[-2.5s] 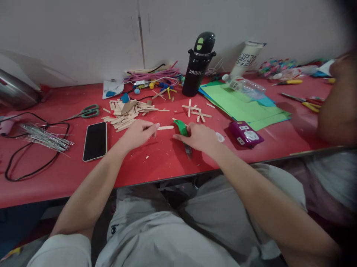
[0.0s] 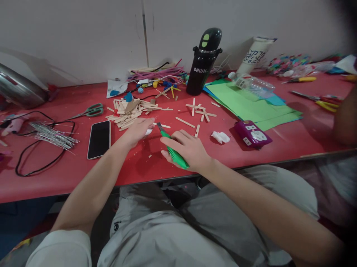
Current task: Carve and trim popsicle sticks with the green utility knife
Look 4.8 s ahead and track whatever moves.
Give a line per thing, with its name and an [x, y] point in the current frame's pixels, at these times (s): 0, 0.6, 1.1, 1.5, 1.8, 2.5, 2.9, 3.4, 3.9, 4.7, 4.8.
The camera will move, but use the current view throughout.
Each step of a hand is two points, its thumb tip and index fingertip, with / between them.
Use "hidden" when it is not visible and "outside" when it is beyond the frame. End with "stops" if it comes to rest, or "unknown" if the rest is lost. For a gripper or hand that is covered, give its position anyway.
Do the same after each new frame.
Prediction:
green utility knife: [173, 149] [171, 148] [173, 143] [169, 146] [173, 144] [176, 140] [181, 137] [203, 123] [204, 120] [196, 134] [196, 135]
wooden popsicle stick: [161, 125] [160, 126] [154, 122] [158, 122] [157, 121] [156, 117] [157, 113] [160, 119] [163, 136] stops
small crumpled white tissue: [148, 132] [147, 132] [141, 129] [144, 130] [143, 129] [140, 127] [141, 127] [143, 121] hidden hidden hidden
left hand: [154, 120]/[150, 127] [153, 122]/[149, 128] [148, 120]/[141, 124] [151, 119]/[144, 125] [150, 118]/[142, 126] [148, 114]/[140, 124] [149, 113]/[145, 125] [151, 121]/[149, 126] [157, 137]/[154, 142] [160, 138]/[153, 144] [160, 138]/[152, 144]
right hand: [165, 150]/[163, 142] [170, 146]/[161, 142] [172, 144]/[162, 136] [169, 148]/[158, 141] [170, 146]/[161, 138] [176, 143]/[166, 135] [172, 140]/[169, 127] [187, 122]/[189, 122] [185, 122]/[191, 129] [170, 131]/[169, 135] [170, 132]/[170, 135]

